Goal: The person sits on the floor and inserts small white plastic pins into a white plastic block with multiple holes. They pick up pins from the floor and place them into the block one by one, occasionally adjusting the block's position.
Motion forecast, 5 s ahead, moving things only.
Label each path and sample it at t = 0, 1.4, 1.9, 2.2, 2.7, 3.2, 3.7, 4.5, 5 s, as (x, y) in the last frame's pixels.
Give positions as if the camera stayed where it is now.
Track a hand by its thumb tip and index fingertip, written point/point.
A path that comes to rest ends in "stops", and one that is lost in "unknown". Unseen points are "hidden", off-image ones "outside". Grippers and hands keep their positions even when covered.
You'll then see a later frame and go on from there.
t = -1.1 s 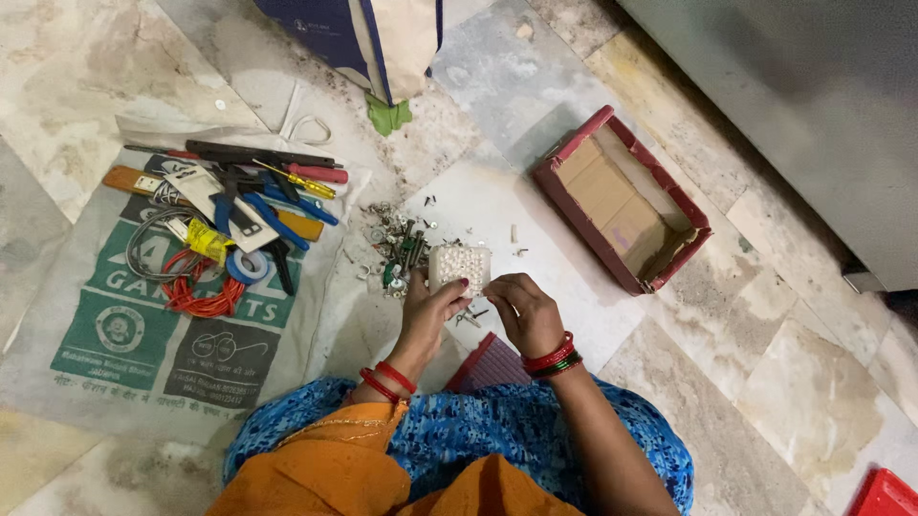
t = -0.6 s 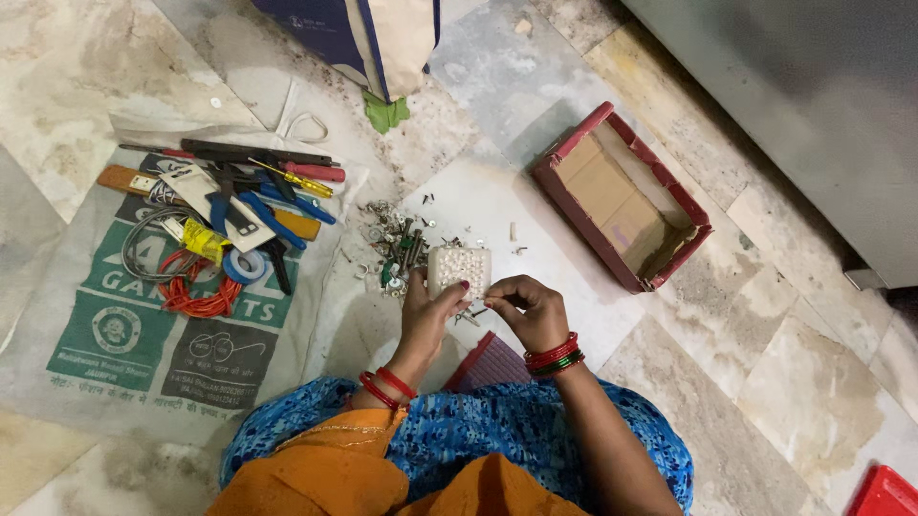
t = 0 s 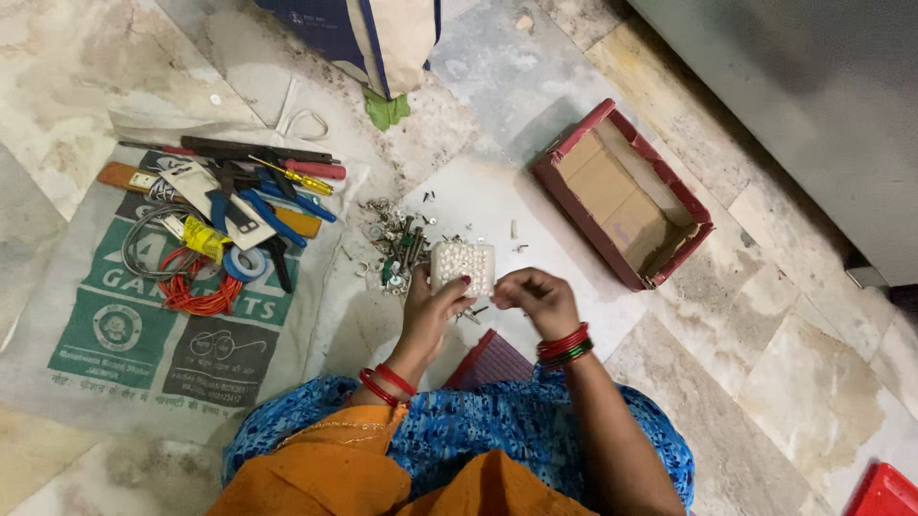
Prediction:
white plastic block with holes: (462, 268) (411, 233) (425, 238) (426, 239) stops
small metal screw: hidden hidden (488, 255) (473, 248) (471, 254) (469, 260) (466, 262) (464, 252) (458, 252)
left hand: (462, 281)/(448, 266) (410, 246)/(397, 237) (423, 252)/(411, 237) (428, 252)/(413, 235) (431, 253)/(414, 232) (433, 253)/(415, 233) (434, 255)/(416, 233) stops
right hand: (505, 284)/(502, 282) (507, 257)/(508, 252) (488, 256)/(494, 255) (484, 251)/(490, 245) (476, 263)/(474, 249) (473, 267)/(473, 255) (473, 267)/(474, 258) (475, 259)/(470, 247) (469, 258)/(461, 249)

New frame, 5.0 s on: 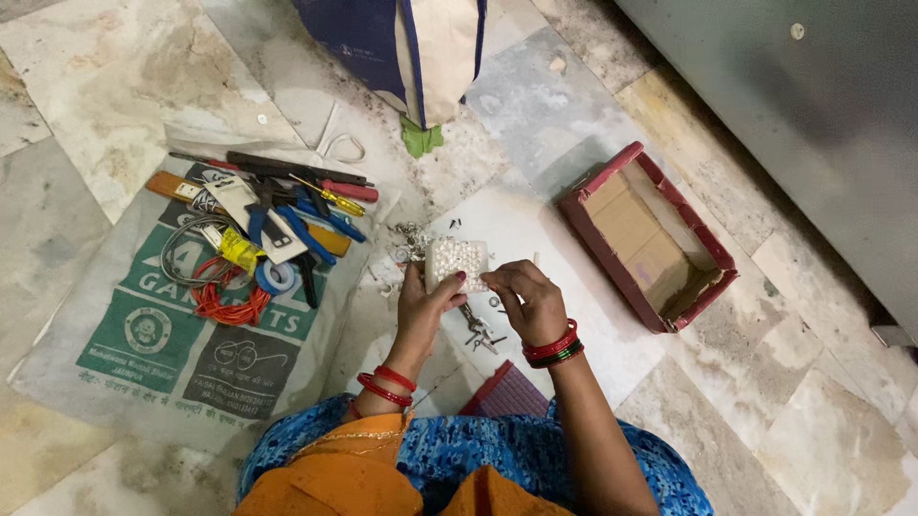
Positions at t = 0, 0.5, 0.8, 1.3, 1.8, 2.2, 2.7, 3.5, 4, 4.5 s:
white plastic block with holes: (456, 265) (456, 266) (457, 266) (458, 269) (460, 269) (457, 270) (455, 271) (416, 249) (427, 250) (437, 254)
left hand: (458, 276)/(444, 263) (457, 275)/(444, 264) (459, 277)/(444, 264) (458, 277)/(445, 263) (463, 282)/(444, 258) (460, 281)/(443, 262) (457, 282)/(444, 265) (417, 260)/(406, 252) (426, 262)/(415, 254) (434, 265)/(425, 254)
right hand: (492, 284)/(485, 276) (492, 287)/(489, 277) (493, 288)/(488, 280) (493, 291)/(489, 281) (497, 287)/(496, 282) (491, 289)/(492, 284) (484, 291)/(487, 285) (485, 293)/(481, 273) (480, 282)/(473, 274) (508, 288)/(504, 282)

